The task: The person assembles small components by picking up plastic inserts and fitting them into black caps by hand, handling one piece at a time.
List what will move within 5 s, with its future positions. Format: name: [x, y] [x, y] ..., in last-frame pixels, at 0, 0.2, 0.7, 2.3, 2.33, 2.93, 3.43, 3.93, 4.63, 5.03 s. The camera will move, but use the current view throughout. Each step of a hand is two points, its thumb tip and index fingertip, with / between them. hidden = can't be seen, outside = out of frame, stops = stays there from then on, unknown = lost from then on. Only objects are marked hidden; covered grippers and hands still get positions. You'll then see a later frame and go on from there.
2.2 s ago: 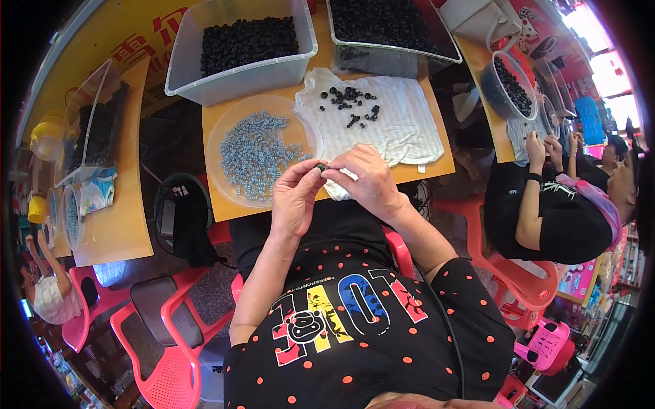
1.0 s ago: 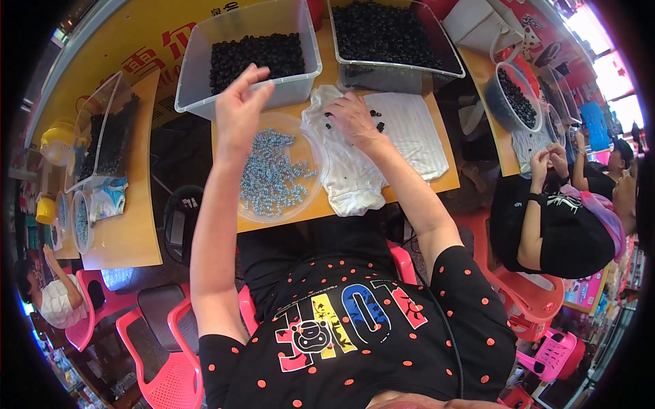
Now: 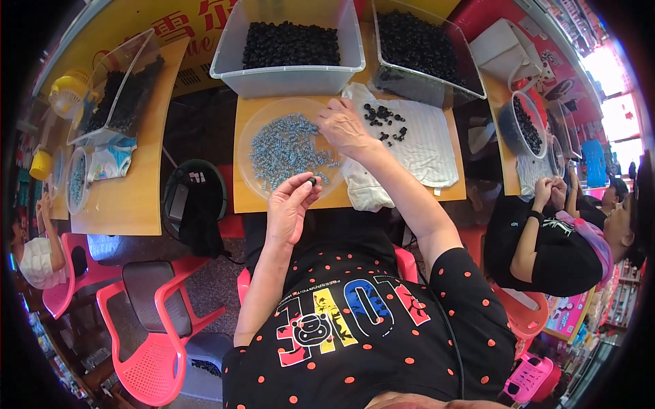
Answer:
small black cap: [312, 181] [307, 183] [303, 184] hidden hidden hidden [363, 187] [370, 185] [361, 183] [362, 182]
tiny blue plastic insert: hidden hidden hidden [385, 160] [387, 159] [398, 163] [391, 171] [383, 180] hidden hidden
left hand: [307, 184]/[309, 175] [302, 186]/[304, 177] [298, 188]/[300, 178] [373, 167]/[373, 165] [373, 166]/[372, 165] [361, 177]/[364, 174] [359, 185]/[363, 179] [363, 187]/[368, 178] [354, 186]/[355, 178] [356, 185]/[358, 177]
right hand: [325, 127]/[321, 125] [336, 130]/[330, 130] [328, 140]/[328, 137] [388, 165]/[387, 159] [389, 163]/[389, 155] [394, 167]/[395, 160] [384, 177]/[385, 172] [391, 181]/[385, 174] [378, 186]/[375, 174] [389, 146]/[390, 141]

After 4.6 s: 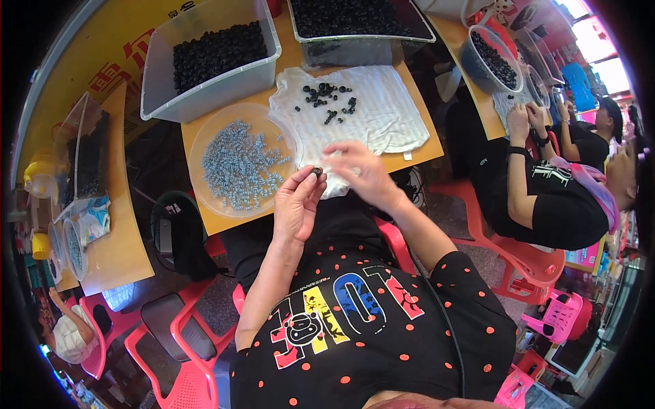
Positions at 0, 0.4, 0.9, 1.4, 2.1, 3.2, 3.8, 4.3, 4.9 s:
small black cap: [317, 172] [317, 171] [314, 170] [312, 174] [325, 192] [316, 123] [311, 169] [313, 173] [325, 185]
black plastic insert: hidden hidden [325, 163] [315, 176] hidden hidden hidden hidden hidden
left hand: [311, 177]/[311, 168] [311, 176]/[312, 166] [305, 175]/[308, 164] [304, 177]/[307, 167] [321, 190]/[317, 168] [295, 133]/[299, 125] [304, 173]/[306, 163] [307, 178]/[309, 167] [317, 189]/[321, 178]
right hand: [334, 171]/[327, 159] [343, 122]/[343, 117] [330, 168]/[330, 161] [325, 181]/[324, 174] [328, 202]/[319, 189] [319, 130]/[317, 112] [357, 148]/[356, 142] [346, 164]/[347, 157] [330, 192]/[332, 180]

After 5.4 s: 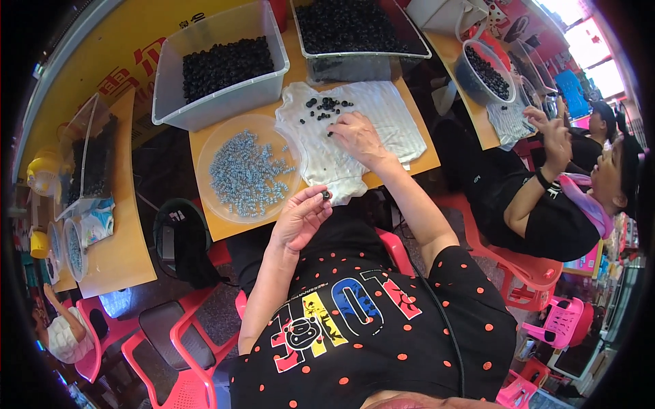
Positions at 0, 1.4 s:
small black cap: [326, 194] [337, 184]
black plastic insert: [331, 133] [340, 185]
left hand: [317, 196]/[323, 188] [329, 186]/[332, 177]
right hand: [336, 137]/[332, 131] [343, 191]/[346, 182]

